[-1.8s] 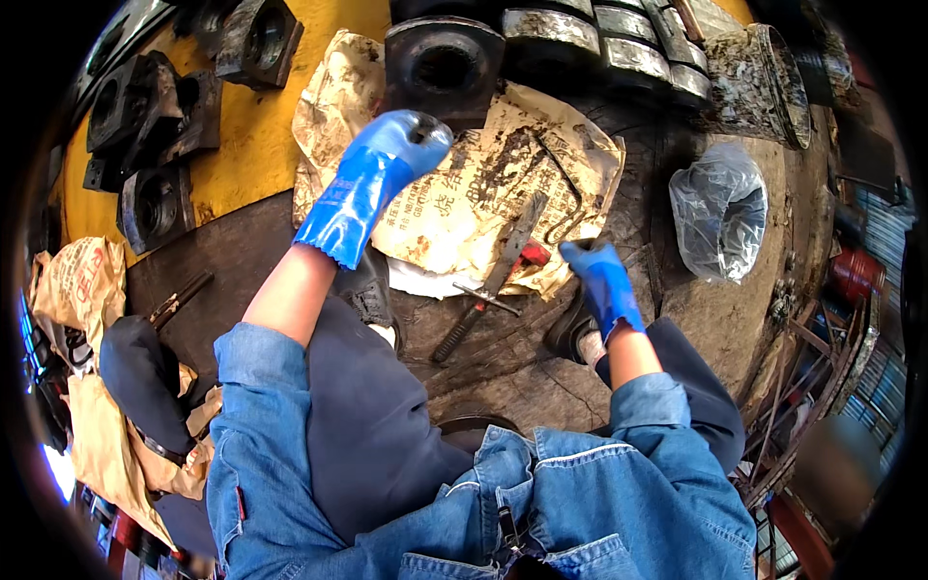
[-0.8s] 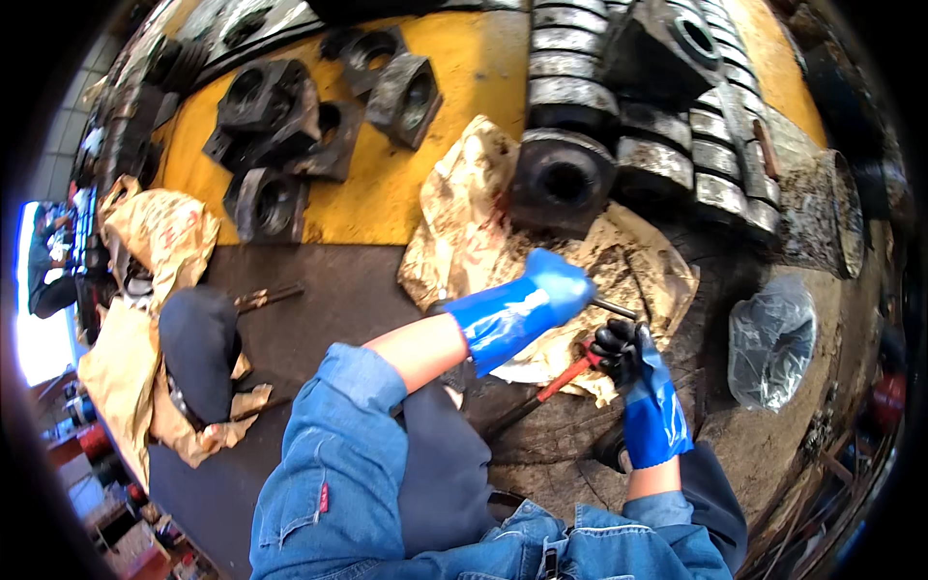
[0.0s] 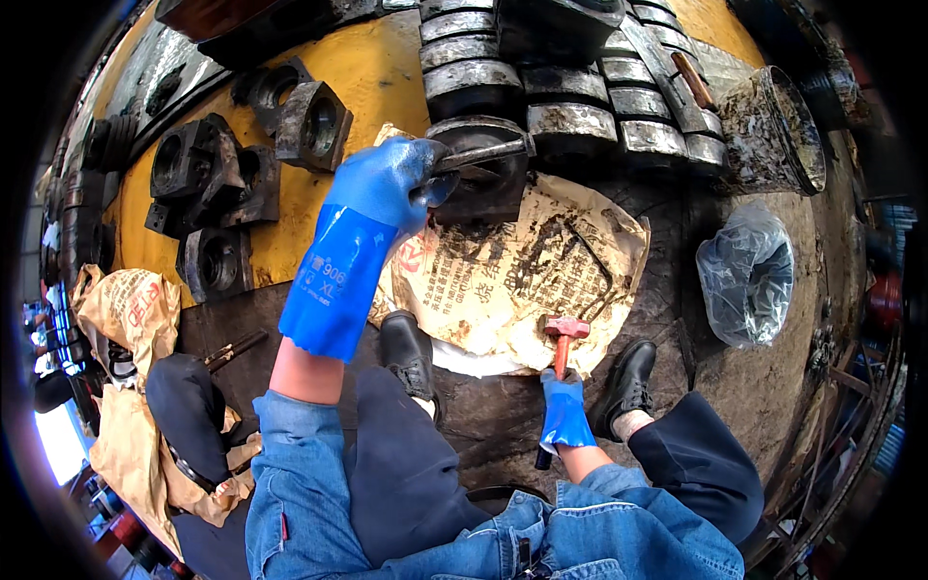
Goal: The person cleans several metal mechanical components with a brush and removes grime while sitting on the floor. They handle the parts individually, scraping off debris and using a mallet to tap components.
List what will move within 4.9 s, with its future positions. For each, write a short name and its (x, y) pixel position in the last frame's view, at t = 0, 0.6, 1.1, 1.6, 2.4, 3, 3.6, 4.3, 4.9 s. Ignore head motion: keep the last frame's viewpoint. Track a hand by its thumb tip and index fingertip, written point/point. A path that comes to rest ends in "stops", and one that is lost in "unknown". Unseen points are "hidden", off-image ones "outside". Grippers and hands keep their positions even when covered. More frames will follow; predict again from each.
red-handled hammer: (560, 365) (560, 330) (633, 270) (594, 220) (569, 324) (548, 332) stops
steel punch rod: (476, 155) (508, 149) (522, 149) (501, 161) (525, 239) (575, 270) (611, 293) (580, 203) (590, 228)
flat scraper blade: hidden hidden hidden hidden hidden hidden (557, 226) (510, 186) (520, 209)
left hand: (411, 190)/(440, 165) (458, 162)/(467, 140) (483, 171)/(488, 139) (472, 177)/(474, 158) (457, 233)/(476, 219) (509, 299)/(513, 291) (422, 233)/(419, 235) (415, 230)/(414, 232) (406, 191)/(403, 192)
right hand: (545, 367)/(551, 371) (548, 328)/(537, 332) (647, 286)/(572, 300) (613, 246)/(550, 270) (550, 324)/(563, 324) (522, 303)/(533, 278) (593, 276)/(589, 262) (552, 206)/(554, 199) (563, 225)/(562, 222)

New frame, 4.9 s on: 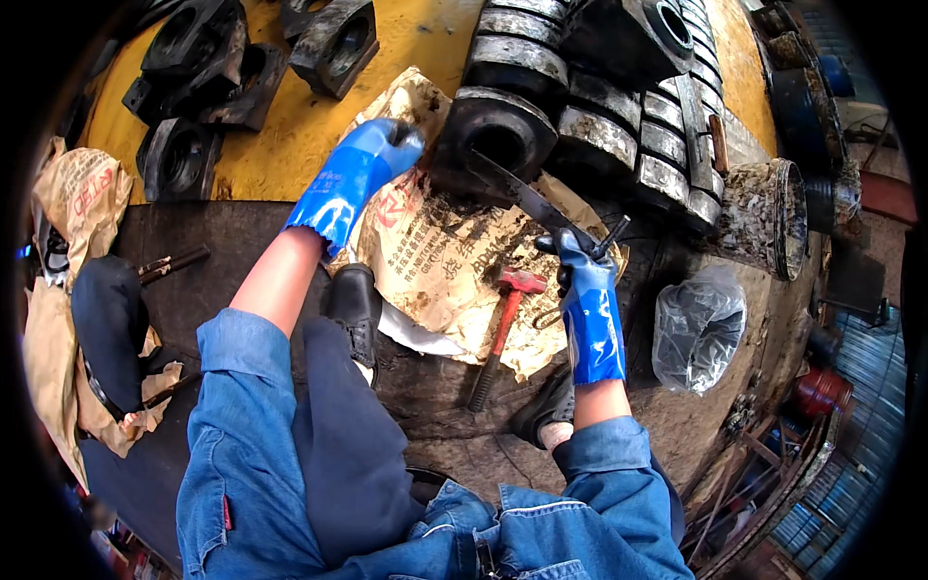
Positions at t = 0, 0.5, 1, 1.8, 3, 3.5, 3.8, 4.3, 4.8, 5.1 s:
steel punch rod: (603, 244) (762, 353) (714, 363) (680, 311) (646, 217) (576, 185) (577, 199) (671, 222) hidden hidden
flat scraper blade: (528, 200) (720, 282) (701, 355) (606, 270) (570, 185) (510, 168) (511, 161) (585, 137) (770, 311) (753, 358)
square metal bearing housing: (493, 144) (487, 145) (487, 153) (484, 187) (476, 196) stops
black seal ring: hidden hidden hidden (479, 146) (479, 146) (479, 146) (474, 139) (557, 100) (827, 328) (798, 330)
left hand: (416, 141)/(409, 141) (492, 87)/(473, 85) (474, 119)/(468, 93) (439, 190)/(454, 141) (413, 167)/(410, 165) (405, 168)/(404, 168) (409, 168)/(405, 169) (445, 129)/(454, 151) (632, 156)/(689, 231) (699, 319)/(730, 326)
right hand: (562, 229)/(559, 226) (756, 329)/(733, 330) (696, 359)/(693, 357) (653, 304)/(638, 300) (616, 204)/(601, 202) (539, 174)/(539, 184) (550, 180)/(544, 189) (651, 188)/(628, 184) (801, 389)/(775, 377) (786, 412)/(766, 384)

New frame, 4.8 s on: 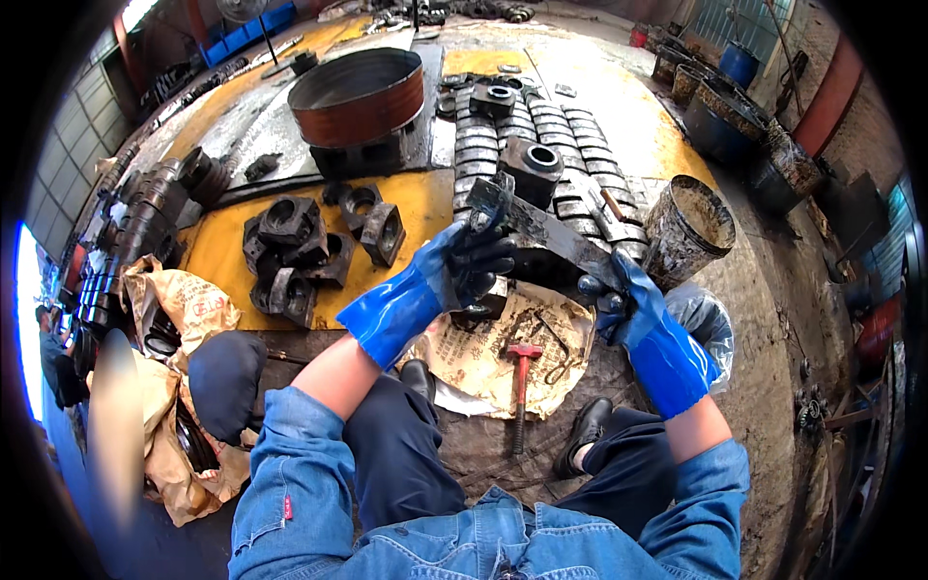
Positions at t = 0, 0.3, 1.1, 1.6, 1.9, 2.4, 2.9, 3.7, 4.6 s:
steel punch rod: hidden hidden (602, 305) (576, 298) (578, 297) (525, 330) (544, 363) (569, 386) (689, 444)
flat scraper blade: (544, 229) (545, 245) (517, 287) (498, 282) (503, 285) (498, 283) (502, 295) (504, 318) (695, 406)
black seal ring: (490, 206) (504, 215) (457, 228) (444, 229) (449, 239) (450, 248) (447, 272) (458, 330) (467, 295)
left hand: (461, 217)/(499, 229) (460, 225)/(495, 232) (439, 228)/(444, 226) (418, 226)/(427, 225) (436, 233)/(437, 235) (438, 237)/(442, 243) (432, 256)/(435, 258) (452, 300)/(450, 313) (462, 285)/(460, 280)
right hand: (621, 248)/(601, 256) (625, 264)/(597, 262) (561, 307)/(545, 308) (537, 303)/(523, 302) (538, 303)/(531, 302) (532, 337)/(525, 302) (567, 347)/(536, 316) (574, 349)/(547, 332) (702, 430)/(691, 426)

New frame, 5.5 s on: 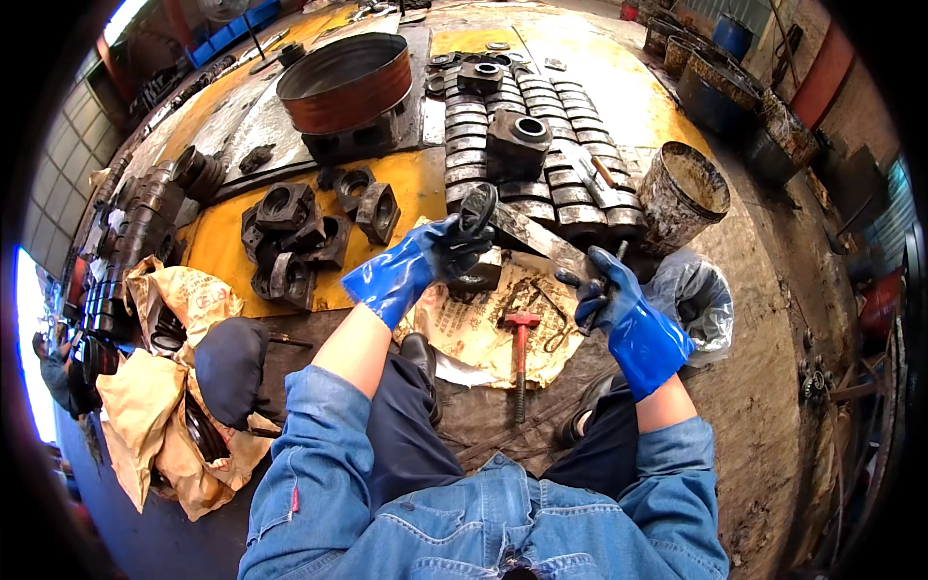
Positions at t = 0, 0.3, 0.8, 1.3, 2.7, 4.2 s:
steel punch rod: (606, 283) (596, 281) (577, 291) (584, 290) (498, 317) (544, 316)
flat scraper blade: (539, 239) (530, 225) (523, 245) (513, 248) (477, 262) (495, 239)
black seal ring: (477, 210) (484, 200) (479, 214) (451, 206) (442, 211) (463, 272)
left hand: (455, 218)/(475, 219) (465, 215)/(483, 223) (475, 231)/(468, 221) (442, 214)/(450, 215) (437, 211)/(440, 215) (447, 251)/(449, 261)
right hand: (595, 250)/(599, 264) (591, 245)/(592, 256) (568, 252)/(544, 253) (574, 256)/(561, 256) (508, 311)/(496, 278) (538, 306)/(524, 269)

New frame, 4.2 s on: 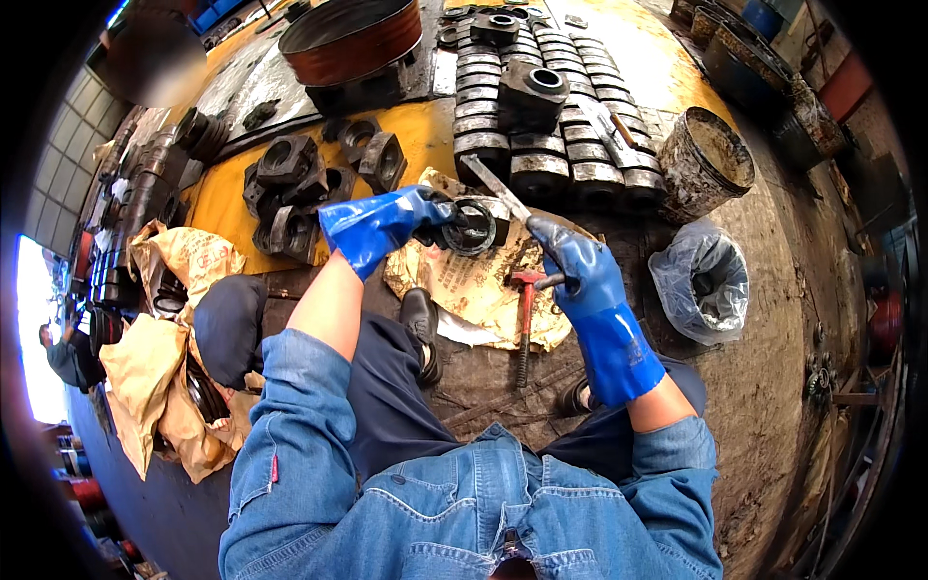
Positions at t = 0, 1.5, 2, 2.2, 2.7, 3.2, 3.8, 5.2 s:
steel punch rod: (552, 280) (700, 360) (745, 383) (746, 323) (567, 309) (562, 302) (574, 258) (592, 256)
flat scraper blade: (502, 193) (709, 333) (752, 352) (743, 241) (500, 221) (502, 222) (503, 224) (524, 208)
black seal ring: (468, 228) (492, 189) (507, 184) (495, 180) (468, 210) (468, 227) (455, 234) (451, 164)
left hand: (452, 205)/(454, 215) (485, 186)/(489, 190) (475, 181)/(482, 179) (482, 171)/(491, 170) (461, 194)/(466, 192) (457, 212)/(459, 210) (447, 223)/(450, 220) (441, 159)/(443, 154)
right hand: (546, 269)/(533, 227) (711, 347)/(710, 339) (748, 356)/(737, 349) (763, 292)/(746, 273) (551, 280)/(541, 242) (548, 278)/(541, 242) (555, 258)/(544, 234) (570, 223)/(557, 222)

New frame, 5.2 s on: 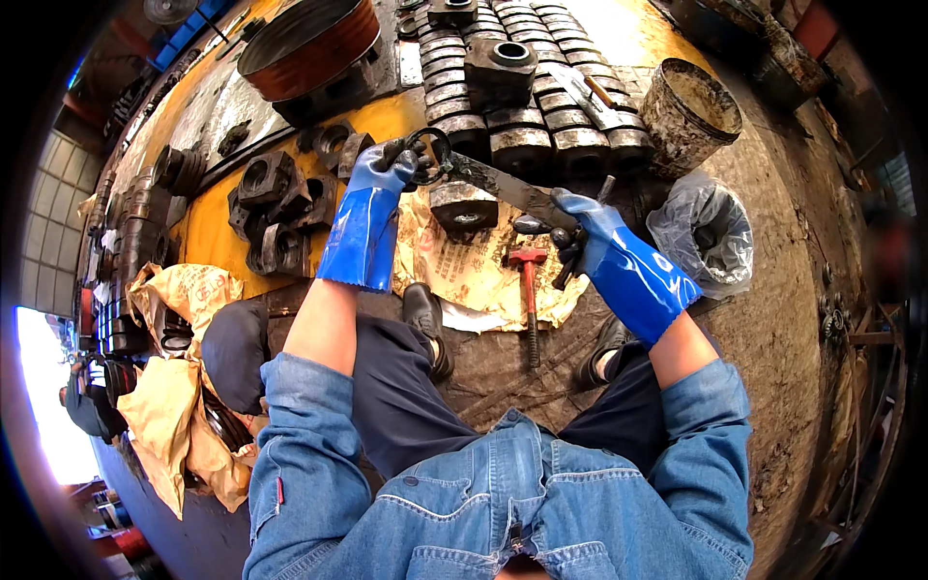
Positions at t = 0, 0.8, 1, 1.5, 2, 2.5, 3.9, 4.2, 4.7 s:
steel punch rod: (586, 226) (536, 275) (545, 275) (594, 271) hidden hidden (588, 245) (554, 277) (544, 298)
flat scraper blade: (508, 187) (503, 188) (510, 190) (552, 187) (693, 260) (633, 237) (508, 227) (495, 228) (490, 220)
black seal ring: (426, 155) (450, 119) (450, 125) (441, 146) (441, 188) (439, 186) (460, 207) (454, 227) (452, 223)
left hand: (415, 151)/(417, 146) (435, 131)/(436, 118) (433, 131)/(438, 121) (429, 140)/(438, 132) (434, 189)/(433, 181) (437, 177)/(438, 168) (450, 194)/(453, 197) (443, 206)/(449, 210) (436, 209)/(446, 208)
right hand: (557, 195)/(545, 196) (546, 208)/(529, 215) (558, 208)/(543, 216) (606, 215)/(567, 227) (686, 263)/(699, 272) (638, 255)/(643, 255) (551, 235)/(538, 242) (536, 265)/(531, 256) (536, 269)/(524, 241)

